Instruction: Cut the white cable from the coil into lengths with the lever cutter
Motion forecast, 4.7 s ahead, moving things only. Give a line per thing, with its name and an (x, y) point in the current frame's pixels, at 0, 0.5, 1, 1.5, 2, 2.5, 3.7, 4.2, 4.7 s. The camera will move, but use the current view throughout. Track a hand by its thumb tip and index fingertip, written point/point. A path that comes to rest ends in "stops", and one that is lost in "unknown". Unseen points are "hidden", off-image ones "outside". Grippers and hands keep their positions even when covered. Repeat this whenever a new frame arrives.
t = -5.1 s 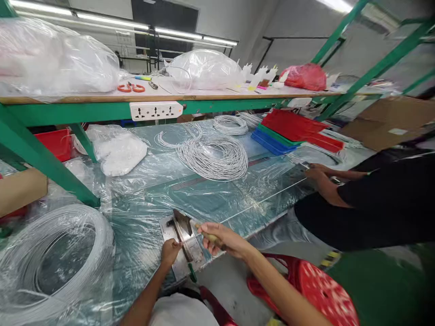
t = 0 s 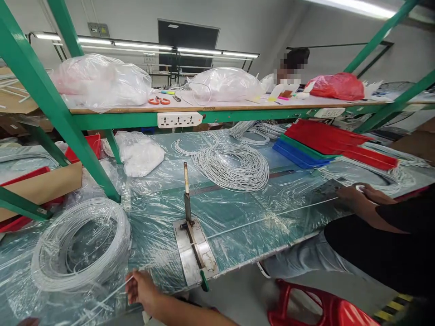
white cable: (133, 276) (190, 257) (180, 245) (193, 245) (194, 249) (191, 249) (159, 258) (179, 248) (187, 247)

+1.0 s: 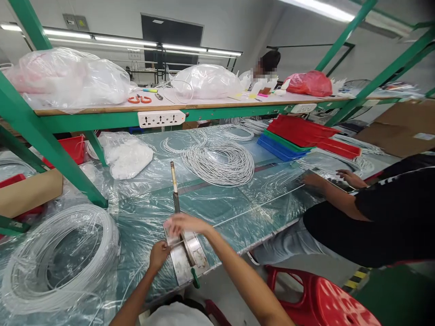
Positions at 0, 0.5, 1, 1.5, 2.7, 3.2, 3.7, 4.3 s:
white cable: (170, 246) (182, 245) (184, 249) (181, 249) (149, 262) (170, 250) (178, 247) (183, 246)
left hand: (176, 243)/(169, 250) (185, 243)/(179, 251) (187, 247)/(182, 254) (187, 250)/(183, 256) unknown
right hand: (170, 226)/(167, 230) (162, 192)/(159, 197) (172, 195)/(167, 200) (190, 174)/(184, 176) (151, 256)/(143, 265) unknown

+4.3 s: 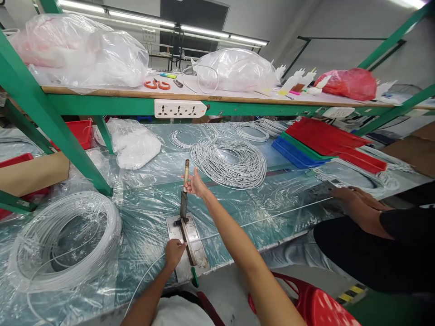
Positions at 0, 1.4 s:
cutter lever with wooden handle: (185, 190) (203, 253)
right hand: (198, 167)/(181, 178) (212, 286)/(208, 269)

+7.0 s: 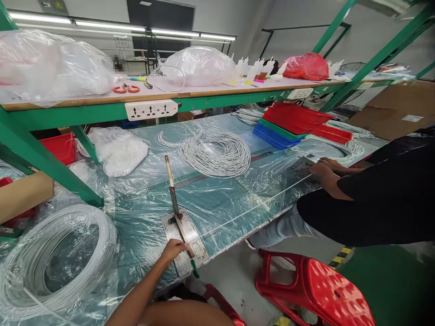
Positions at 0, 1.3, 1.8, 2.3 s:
cutter lever with wooden handle: (172, 187) (172, 187) (172, 187) (195, 223)

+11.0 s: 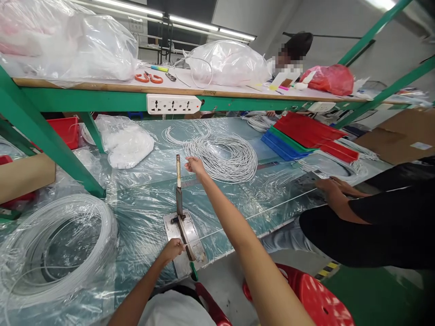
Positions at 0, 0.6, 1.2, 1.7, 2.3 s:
cutter lever with wooden handle: (179, 187) (178, 187) (202, 233) (202, 253) (199, 258)
right hand: (188, 159)/(185, 159) (183, 149)/(175, 163) (223, 258)/(216, 243) (208, 279)/(216, 298) (205, 285)/(211, 300)

